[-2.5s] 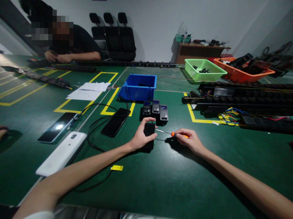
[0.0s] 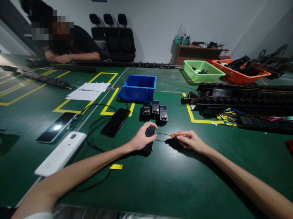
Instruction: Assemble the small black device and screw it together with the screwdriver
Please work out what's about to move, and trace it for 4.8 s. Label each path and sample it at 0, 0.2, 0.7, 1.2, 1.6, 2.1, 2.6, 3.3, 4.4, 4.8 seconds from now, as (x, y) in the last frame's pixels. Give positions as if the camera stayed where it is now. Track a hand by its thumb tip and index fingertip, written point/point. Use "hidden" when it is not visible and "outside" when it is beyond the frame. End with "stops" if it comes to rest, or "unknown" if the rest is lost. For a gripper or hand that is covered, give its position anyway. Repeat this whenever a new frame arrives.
right hand: (177, 137)/(172, 137) (177, 137)/(172, 137) (176, 139)/(172, 138) (174, 139)/(175, 136) (174, 139)/(173, 137) (175, 136)/(174, 136) (177, 131)/(176, 137) (177, 140)/(173, 134) (173, 137)/(169, 136) (174, 140)/(170, 133)

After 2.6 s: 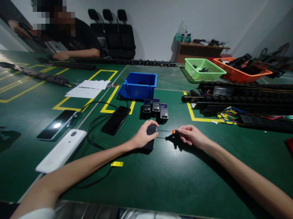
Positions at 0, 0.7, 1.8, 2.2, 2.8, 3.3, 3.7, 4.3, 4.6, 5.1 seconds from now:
right hand: (178, 129)/(176, 135) (178, 138)/(173, 132) (174, 135)/(170, 134) (175, 138)/(171, 131) (184, 121)/(181, 126) (180, 125)/(182, 132) (179, 131)/(181, 133) (178, 133)/(180, 132) (185, 127)/(181, 128) (179, 132)/(178, 133)

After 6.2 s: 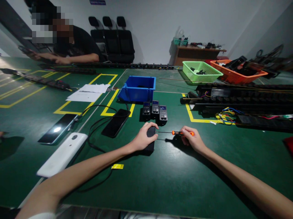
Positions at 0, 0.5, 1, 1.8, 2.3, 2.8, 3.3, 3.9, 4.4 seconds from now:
right hand: (181, 129)/(182, 136) (178, 133)/(180, 135) (182, 130)/(179, 134) (178, 135)/(177, 134) (178, 136)/(177, 133) (183, 129)/(178, 132) (179, 134)/(179, 134) (179, 135)/(179, 133) (180, 131)/(178, 133)

